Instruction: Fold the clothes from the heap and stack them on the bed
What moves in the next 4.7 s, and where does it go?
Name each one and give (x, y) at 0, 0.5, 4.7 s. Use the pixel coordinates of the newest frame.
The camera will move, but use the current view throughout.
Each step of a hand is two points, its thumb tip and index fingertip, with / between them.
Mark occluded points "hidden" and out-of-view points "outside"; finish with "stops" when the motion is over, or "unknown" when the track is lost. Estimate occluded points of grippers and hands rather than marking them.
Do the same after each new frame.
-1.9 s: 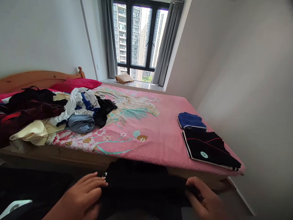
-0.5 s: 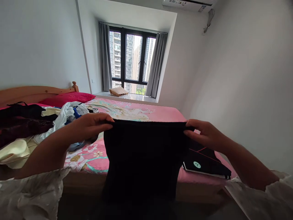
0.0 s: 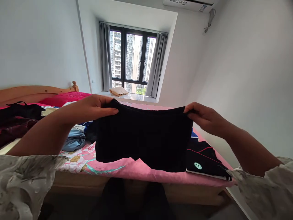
black garment with white lettering: (144, 136) (141, 160) (122, 155)
left hand: (115, 111)/(118, 108) (103, 106)/(106, 115) (142, 193)/(141, 186)
right hand: (190, 115)/(187, 114) (203, 117)/(190, 109) (121, 179)/(116, 174)

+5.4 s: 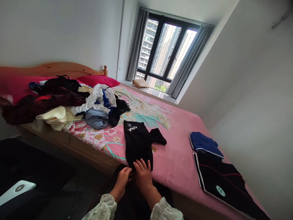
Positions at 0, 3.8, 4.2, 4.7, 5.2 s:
black garment with white lettering: (140, 145) (150, 151) (150, 152) (150, 152) (153, 151)
left hand: (132, 168)/(132, 170) (136, 156)/(131, 163) (130, 157)/(128, 159) (136, 144)/(135, 138) (134, 145)/(133, 137)

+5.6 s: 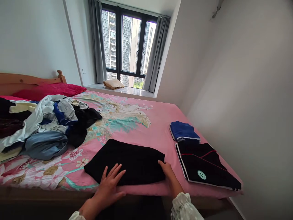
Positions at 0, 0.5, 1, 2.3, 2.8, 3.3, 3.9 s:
black garment with white lettering: (128, 163) (128, 170) (123, 183) outside outside outside outside
left hand: (119, 184)/(123, 169) (114, 196)/(122, 184) (117, 198)/(124, 196) unknown
right hand: (158, 159)/(158, 162) (157, 181)/(158, 167) (145, 200)/(148, 189) outside unknown

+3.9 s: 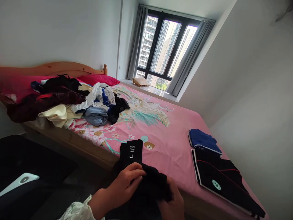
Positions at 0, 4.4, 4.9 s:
black garment with white lettering: (146, 178) (200, 178) (201, 186)
left hand: (142, 177)/(148, 175) (138, 195)/(140, 178) (132, 187)/(133, 189)

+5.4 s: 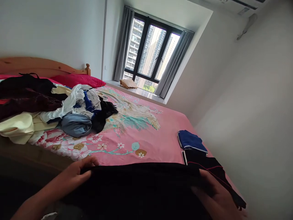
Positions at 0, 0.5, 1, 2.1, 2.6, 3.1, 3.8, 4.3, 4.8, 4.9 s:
black garment with white lettering: (142, 189) (140, 156) (138, 158) (147, 154) (131, 156) (127, 153) (133, 156) stops
left hand: (90, 171)/(96, 166) (117, 140)/(119, 138) (128, 156)/(128, 146) (159, 154)/(155, 146) (152, 178)/(154, 171) (124, 166)/(129, 164) (131, 154)/(133, 144) (137, 154)/(140, 144) (136, 155)/(134, 143) (137, 155)/(134, 143)
right hand: (191, 184)/(190, 173) (173, 153)/(174, 151) (150, 155)/(151, 148) (173, 148)/(169, 149) (140, 143)/(146, 141) (138, 145)/(139, 143) (131, 159)/(136, 152) (140, 151)/(141, 145) stops

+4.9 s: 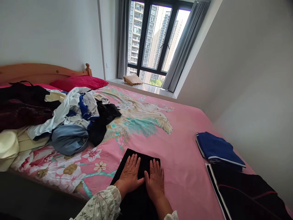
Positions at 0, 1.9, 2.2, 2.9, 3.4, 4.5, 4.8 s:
black garment with white lettering: (138, 183) (149, 194) (151, 195) (167, 201) (175, 204) (173, 203) (173, 203)
right hand: (146, 171)/(151, 161) (162, 186)/(164, 174) (182, 207)/(174, 198) (188, 192)/(180, 185) (195, 196)/(190, 193) (155, 160)/(158, 153) (205, 193)/(205, 190)

